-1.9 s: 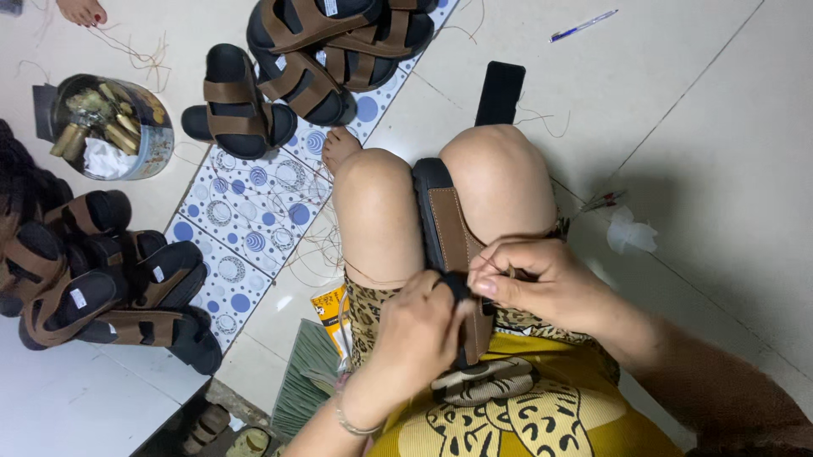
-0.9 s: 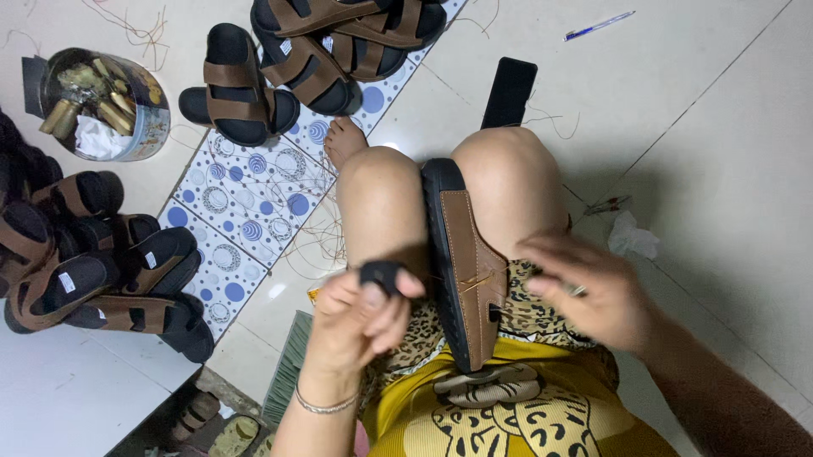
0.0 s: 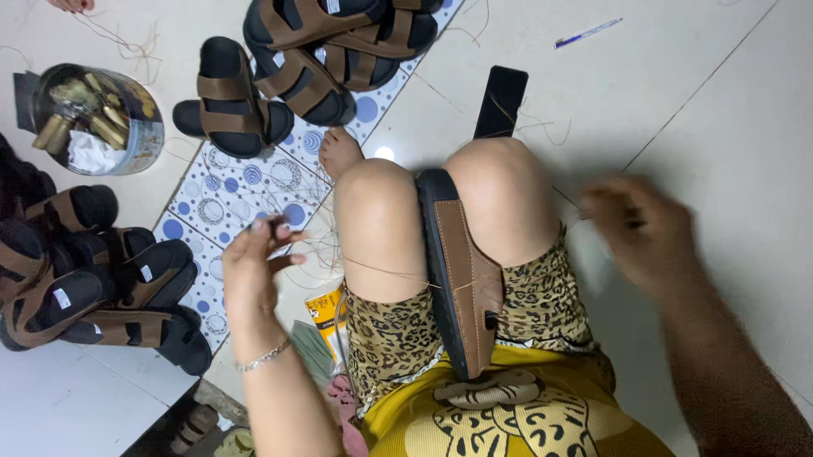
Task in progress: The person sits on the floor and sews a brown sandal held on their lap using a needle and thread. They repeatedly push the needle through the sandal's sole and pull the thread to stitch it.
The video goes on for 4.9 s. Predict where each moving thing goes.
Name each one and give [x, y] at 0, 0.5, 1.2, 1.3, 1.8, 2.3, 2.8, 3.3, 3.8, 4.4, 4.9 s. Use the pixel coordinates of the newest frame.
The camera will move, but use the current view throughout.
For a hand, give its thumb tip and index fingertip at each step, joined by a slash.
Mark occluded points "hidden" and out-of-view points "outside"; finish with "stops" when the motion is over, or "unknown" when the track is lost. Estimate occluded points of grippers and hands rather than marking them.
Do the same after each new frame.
brown sandal with black sole: [459, 273] [460, 280] [449, 271] [448, 272] [437, 271] [464, 288] [456, 292] [453, 273] [451, 262] [474, 263] [464, 263]
stitching awl needle: [631, 218] [517, 296] [495, 316] [496, 320] [488, 318] [489, 313] [490, 307] [491, 301] [469, 289] [482, 287] [606, 294]
brown sewing thread: [426, 282] [406, 306] [406, 306] [406, 306] [406, 306] [406, 306] [406, 306] [406, 306] [406, 306] [435, 283] [507, 291]
left hand: [267, 223]/[277, 234] [491, 343]/[414, 266] [463, 325]/[429, 324] [462, 324]/[429, 325] [462, 342]/[434, 337] [452, 356]/[429, 310] [418, 337]/[394, 257] [450, 332]/[429, 239] [454, 322]/[426, 236] [416, 317]/[428, 309] [405, 287]/[392, 290]
right hand: [589, 210]/[582, 205] [493, 313]/[494, 261] [502, 304]/[487, 288] [501, 316]/[486, 294] [479, 329]/[455, 285] [529, 313]/[513, 296] [525, 324]/[496, 295] [521, 306]/[478, 289] [512, 307]/[473, 286] [486, 300]/[482, 270] [606, 300]/[565, 263]

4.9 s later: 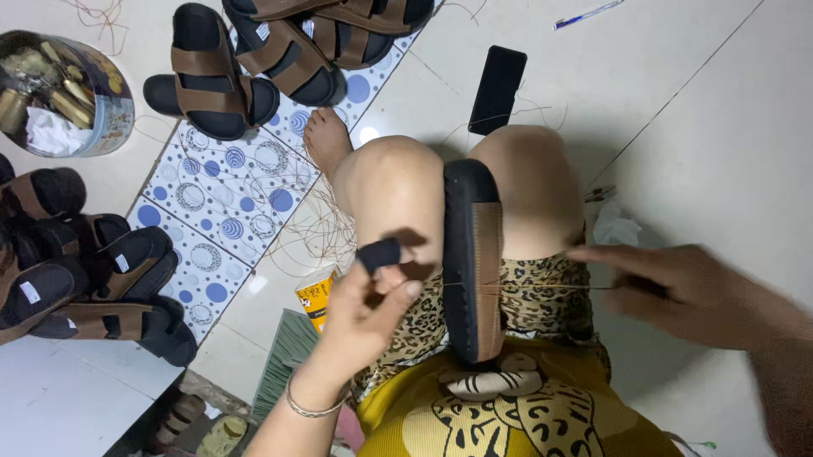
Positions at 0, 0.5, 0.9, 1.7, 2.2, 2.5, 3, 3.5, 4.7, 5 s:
stitching awl needle: [610, 288] [555, 270] hidden hidden [549, 307] [533, 296] [510, 280] [491, 266] [502, 266] [503, 260]
brown sewing thread: [514, 287] [474, 280] [435, 275] [488, 277] [432, 232] [423, 238] [454, 267] [450, 273] stops
left hand: [410, 285]/[398, 288] [379, 314]/[381, 323] [499, 347]/[484, 352] [418, 325]/[443, 329] [366, 170]/[369, 153] [311, 143]/[337, 140] [390, 256]/[368, 203] [468, 301]/[444, 214] [477, 302]/[444, 213] [475, 294]/[449, 212]
right hand: [611, 295]/[568, 256] [527, 272]/[517, 286] [516, 280]/[500, 289] [677, 185]/[679, 174] [504, 310]/[498, 306] [521, 245]/[516, 269] [535, 282]/[504, 256] [533, 281]/[489, 258] [519, 275]/[496, 241] [510, 266]/[484, 237]

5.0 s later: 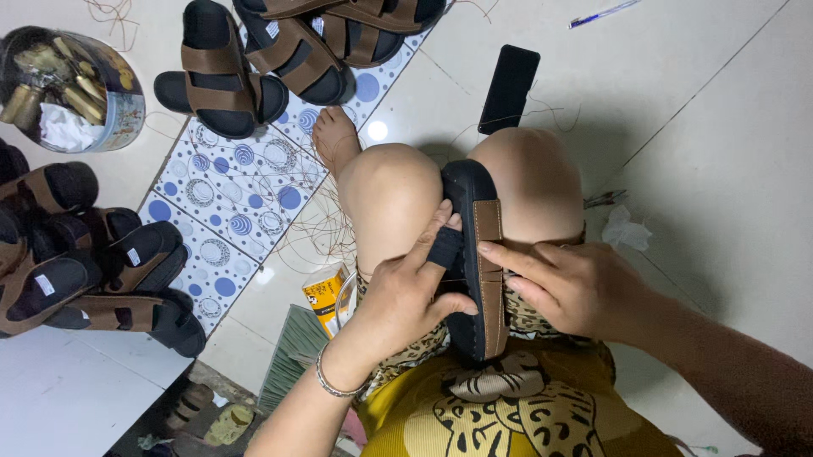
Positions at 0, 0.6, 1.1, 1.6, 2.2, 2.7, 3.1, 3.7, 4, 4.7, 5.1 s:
stitching awl needle: [508, 272] [509, 275] [645, 275] [593, 256] [577, 269] [563, 279] [587, 260] [544, 282] outside [559, 299] [548, 292]
brown sewing thread: [453, 282] [463, 283] [492, 274] [481, 272] [440, 274] [489, 290] [506, 271] [452, 277] [449, 295] [415, 238] [407, 246]
left hand: [478, 304]/[454, 221] [428, 313]/[435, 310] [436, 289]/[420, 275] [204, 243]/[168, 242] [510, 339]/[493, 355] [393, 281]/[397, 271] [459, 310]/[426, 300] [423, 332]/[417, 296] [434, 336]/[400, 359] [286, 131]/[312, 102] [264, 125]/[294, 122]
right hand: [515, 277]/[489, 248] [501, 288]/[492, 246] [631, 277]/[588, 245] [552, 272]/[550, 274] [535, 295]/[513, 298] [532, 297]/[525, 304] [555, 291]/[547, 294] [522, 262]/[523, 254] outside/[812, 163] [518, 307]/[505, 286] [533, 292]/[522, 323]

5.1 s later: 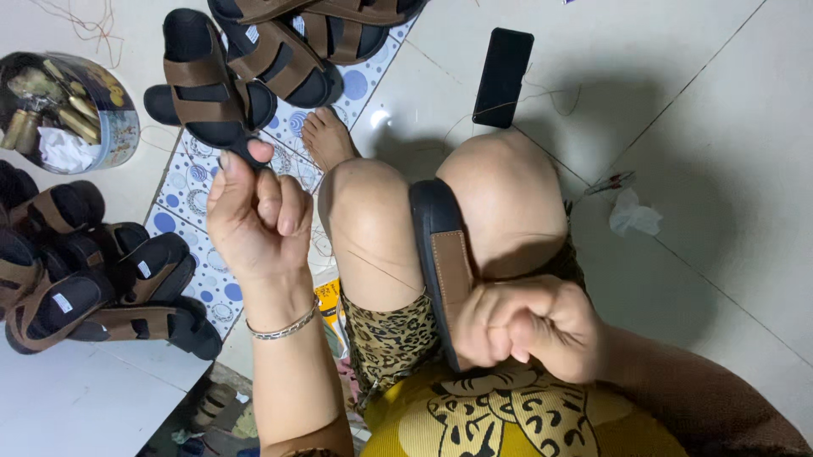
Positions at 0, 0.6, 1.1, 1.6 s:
brown sandal with black sole: [443, 269] [443, 269] [462, 283] [459, 278]
stitching awl needle: [535, 309] [521, 299] [509, 291] [503, 287]
brown sewing thread: [384, 272] [493, 290] [430, 301] [430, 301]
left hand: [231, 157]/[262, 150] [230, 233]/[200, 218] [453, 332]/[412, 229] [452, 322]/[418, 231]
right hand: [510, 319]/[502, 348] [604, 245]/[594, 217] [522, 299]/[478, 291] [517, 300]/[470, 284]

